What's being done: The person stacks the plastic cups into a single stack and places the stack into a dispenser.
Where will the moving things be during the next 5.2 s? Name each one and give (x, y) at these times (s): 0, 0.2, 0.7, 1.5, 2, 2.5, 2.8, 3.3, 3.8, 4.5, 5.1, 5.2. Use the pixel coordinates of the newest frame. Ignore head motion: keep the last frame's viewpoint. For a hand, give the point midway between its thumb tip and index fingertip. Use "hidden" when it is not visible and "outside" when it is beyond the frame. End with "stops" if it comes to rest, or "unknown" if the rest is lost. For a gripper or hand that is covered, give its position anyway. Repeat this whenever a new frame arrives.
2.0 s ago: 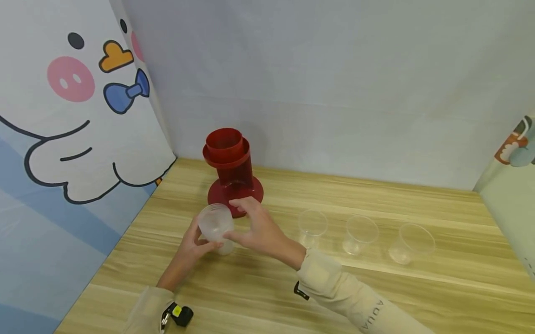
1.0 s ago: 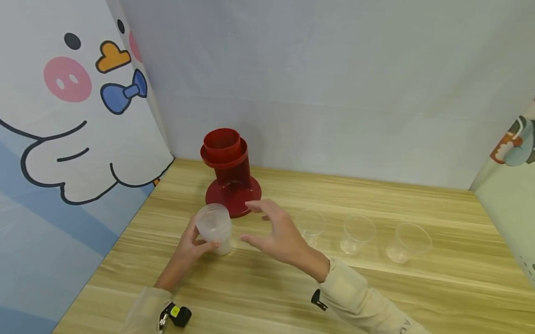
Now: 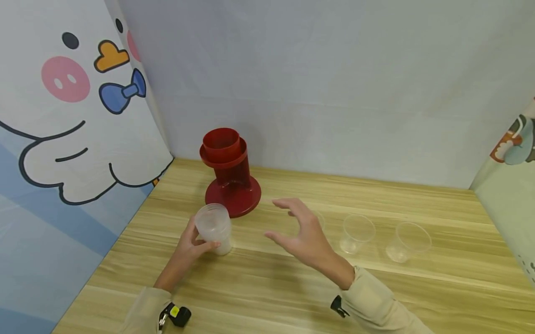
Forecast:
clear plastic cup: (309, 226) (309, 226) (309, 226) (309, 226) (309, 226) (308, 227) (306, 227) (306, 227) (305, 225) (303, 222) (298, 215) (296, 214)
right hand: (265, 215) (270, 215) (284, 213) (296, 216) (299, 218) (299, 218) (299, 218) (299, 218) (298, 216) (295, 213) (291, 205) (289, 203)

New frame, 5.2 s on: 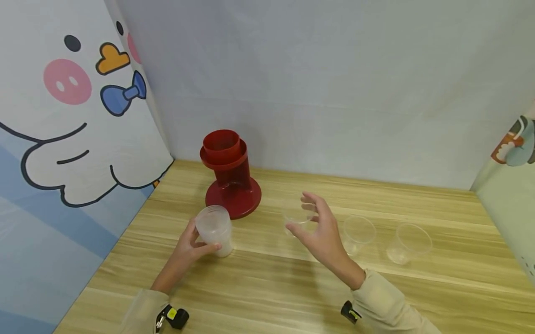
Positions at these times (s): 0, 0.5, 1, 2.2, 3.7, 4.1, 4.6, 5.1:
clear plastic cup: (297, 216) (291, 213) (286, 211) (266, 205) (235, 195) (226, 193) (217, 195) (211, 199)
right hand: (290, 205) (284, 204) (279, 203) (260, 197) (231, 189) (223, 187) (215, 187) (209, 191)

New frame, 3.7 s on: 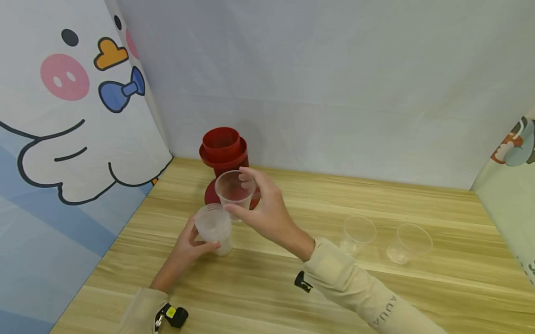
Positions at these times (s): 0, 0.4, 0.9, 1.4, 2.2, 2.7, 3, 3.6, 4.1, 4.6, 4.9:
clear plastic cup: (236, 193) (227, 191) (218, 193) (212, 198) (211, 207) (211, 213) (211, 216) (210, 219) stops
right hand: (232, 187) (224, 185) (215, 185) (210, 190) (209, 201) (208, 206) (208, 208) (206, 211) (208, 212) (213, 215) (216, 215)

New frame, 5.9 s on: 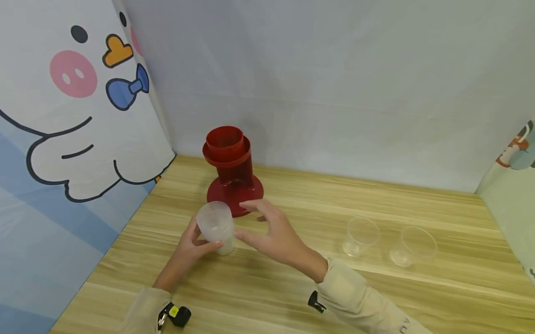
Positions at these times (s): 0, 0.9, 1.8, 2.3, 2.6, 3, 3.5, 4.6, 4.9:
right hand: (236, 216) (255, 225) (280, 225) (295, 225) (303, 223) (316, 223) (336, 222) (352, 227) (352, 226)

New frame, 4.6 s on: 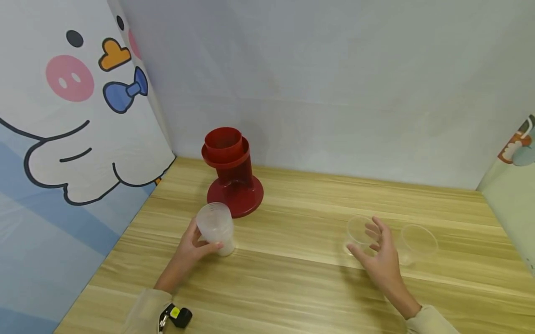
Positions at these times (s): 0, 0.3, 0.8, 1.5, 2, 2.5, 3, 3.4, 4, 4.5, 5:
clear plastic cup: (361, 235) (360, 235) (362, 236) (357, 235) (348, 234) (339, 234) (333, 234) (329, 233) (318, 231) (310, 230) (298, 230)
right hand: (353, 227) (352, 226) (353, 227) (346, 225) (338, 223) (330, 222) (324, 223) (319, 222) (310, 221) (301, 220) (290, 219)

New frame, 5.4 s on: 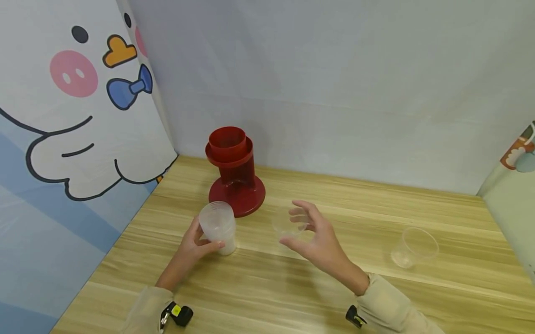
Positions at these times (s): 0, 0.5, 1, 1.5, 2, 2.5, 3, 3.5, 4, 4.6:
clear plastic cup: (290, 225) (281, 220) (269, 211) (259, 203) (249, 195) (232, 191) (216, 192) (211, 204) (214, 216) (216, 220)
right hand: (281, 217) (274, 212) (264, 205) (255, 198) (244, 190) (228, 185) (213, 187) (210, 197) (213, 207) (217, 211)

